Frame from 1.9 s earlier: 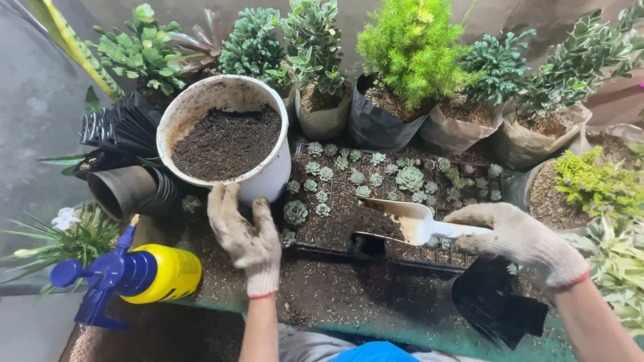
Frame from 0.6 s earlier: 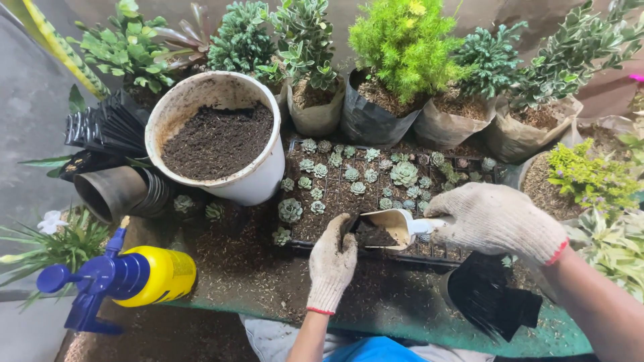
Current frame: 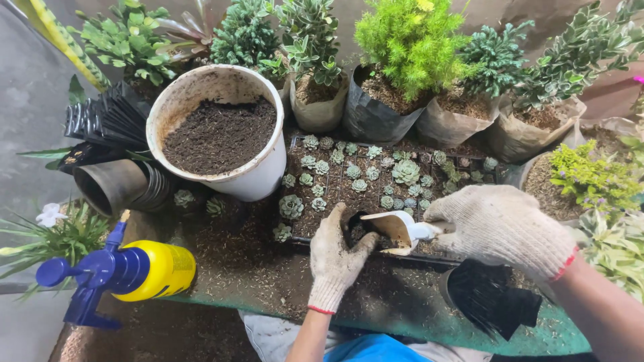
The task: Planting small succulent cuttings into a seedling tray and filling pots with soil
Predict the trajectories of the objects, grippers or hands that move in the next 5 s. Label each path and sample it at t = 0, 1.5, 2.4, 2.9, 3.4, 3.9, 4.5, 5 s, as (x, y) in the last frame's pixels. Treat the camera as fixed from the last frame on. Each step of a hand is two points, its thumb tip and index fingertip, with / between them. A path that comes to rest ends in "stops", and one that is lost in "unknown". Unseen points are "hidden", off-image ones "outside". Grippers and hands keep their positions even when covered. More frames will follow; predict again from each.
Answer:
white plastic soil scoop: (399, 231) (402, 221) (331, 145) (238, 110) (215, 123) (223, 145) (241, 143) (268, 131)
left hand: (373, 236)/(340, 204) (372, 236)/(360, 218) (261, 184)/(264, 183) (189, 134)/(174, 121) (196, 131)/(177, 122) (200, 130)/(178, 117) (197, 133)/(182, 118) (201, 135)/(186, 121)
right hand: (417, 242)/(446, 235) (444, 233)/(430, 225) (378, 168)/(374, 142) (270, 120)/(274, 112) (254, 122)/(253, 125) (284, 151)/(273, 153) (272, 159)/(271, 137) (296, 156)/(296, 136)

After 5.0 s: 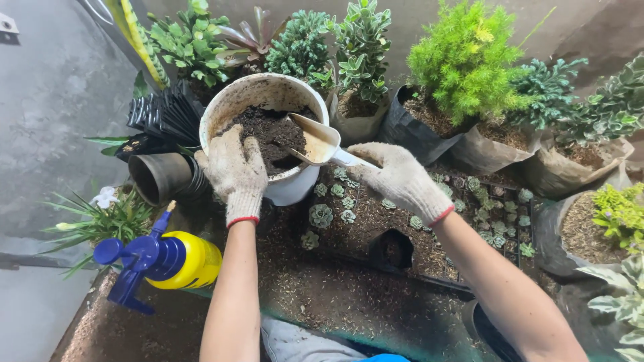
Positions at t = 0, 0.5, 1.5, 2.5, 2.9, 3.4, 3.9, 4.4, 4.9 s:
white plastic soil scoop: (322, 144) (333, 155) (465, 259) (457, 247) (415, 185) (293, 156) stops
left hand: (250, 140)/(240, 126) (249, 140)/(242, 129) (379, 244)/(370, 229) (383, 249)/(383, 228) (395, 248)/(383, 233) (388, 246)/(375, 231) (383, 237)/(381, 226) stops
right hand: (346, 170)/(345, 151) (357, 180)/(353, 161) (507, 274)/(493, 267) (480, 258)/(502, 261) (467, 203)/(452, 184) (347, 161)/(342, 137) (394, 238)/(391, 227) (388, 241)/(387, 230) (389, 239)/(388, 227)

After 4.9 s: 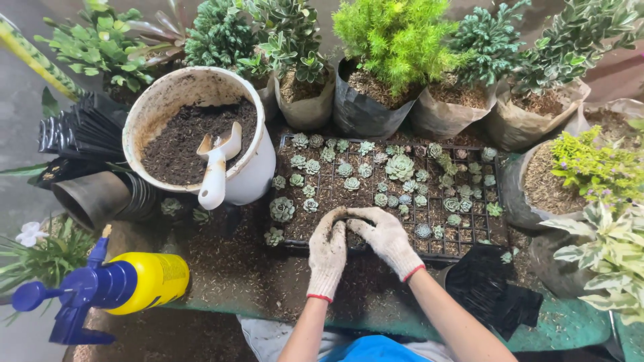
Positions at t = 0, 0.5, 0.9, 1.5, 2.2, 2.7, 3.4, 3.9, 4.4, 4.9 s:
left hand: (339, 222)/(344, 210) (339, 222)/(344, 211) (343, 223)/(340, 215) (337, 224)/(342, 217) (344, 230)/(342, 215) (345, 219)/(348, 211) (335, 221)/(340, 211) (340, 217)/(334, 201) (339, 225)/(339, 209) (336, 223)/(332, 208)
right hand: (350, 222)/(349, 209) (352, 221)/(350, 210) (367, 224)/(366, 217) (349, 220)/(344, 210) (349, 222)/(346, 211) (358, 223)/(353, 213) (348, 222)/(346, 212) (363, 229)/(362, 216) (348, 218)/(345, 209) (355, 224)/(354, 211)

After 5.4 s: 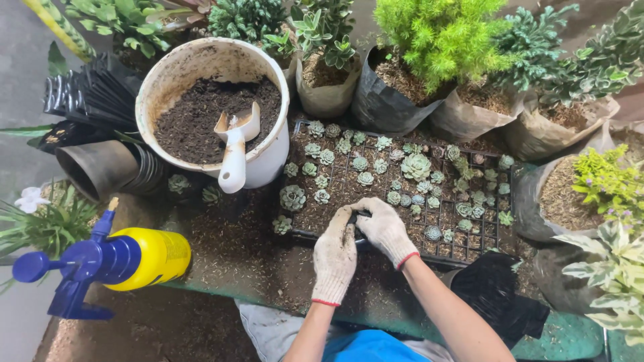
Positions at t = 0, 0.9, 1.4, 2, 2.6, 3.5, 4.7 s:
right hand: (353, 215)/(351, 205) (359, 215)/(355, 208) (371, 218)/(367, 205) (362, 214)/(359, 208) (357, 210)/(357, 199) (365, 218)/(365, 202) (374, 230)/(370, 206)

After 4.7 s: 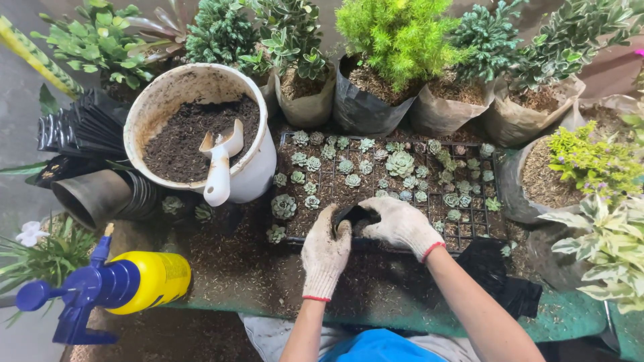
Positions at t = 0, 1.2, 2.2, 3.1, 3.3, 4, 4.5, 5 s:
white plastic soil scoop: (220, 154) (220, 154) (220, 154) (218, 121) (220, 116) (222, 132) (230, 116) (206, 159)
left hand: (344, 219)/(336, 203) (344, 212)/(346, 201) (317, 208)/(320, 218) (154, 135)/(146, 127) (166, 134)/(157, 125) (179, 137)/(168, 132) (181, 137)/(171, 130) (164, 137)/(163, 132)
right hand: (364, 228)/(358, 205) (358, 216)/(349, 202) (378, 199)/(378, 200) (238, 148)/(241, 134) (229, 128)/(244, 122) (250, 94)/(254, 98) (249, 97)/(262, 101) (224, 153)/(233, 157)

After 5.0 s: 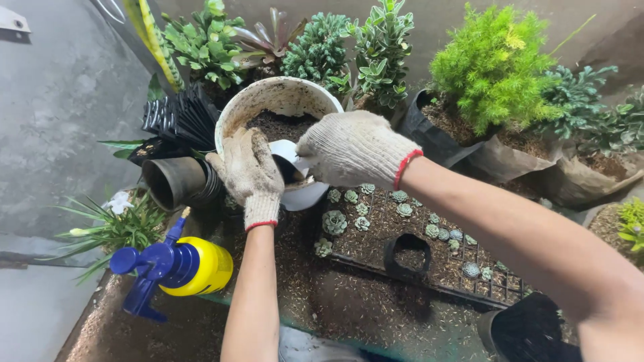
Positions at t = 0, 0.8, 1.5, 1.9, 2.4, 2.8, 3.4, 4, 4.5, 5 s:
white plastic soil scoop: (290, 164) (312, 165) (379, 185) (469, 255) (462, 263) (455, 259) (450, 260) (452, 256) (461, 254) (429, 198)
small black plastic planting bag: (408, 257) (408, 257) (408, 257) (408, 257) (408, 257) (413, 258) (413, 257) (423, 259) (433, 259) (422, 261)
left hand: (258, 138)/(257, 133) (256, 137)/(242, 124) (267, 150)/(250, 130) (279, 160)/(259, 147) (401, 259)/(378, 235) (399, 259)/(388, 238) (425, 267)/(389, 228) (419, 263)/(415, 240) (409, 259)/(421, 232) (323, 213)/(325, 205)
right hand: (317, 162)/(327, 168) (347, 184)/(334, 167) (423, 224)/(410, 194) (535, 288)/(518, 259) (527, 282)/(504, 255) (495, 267)/(486, 251) (492, 266)/(487, 256) (510, 264)/(484, 246) (517, 271)/(498, 243) (494, 216)/(482, 200)

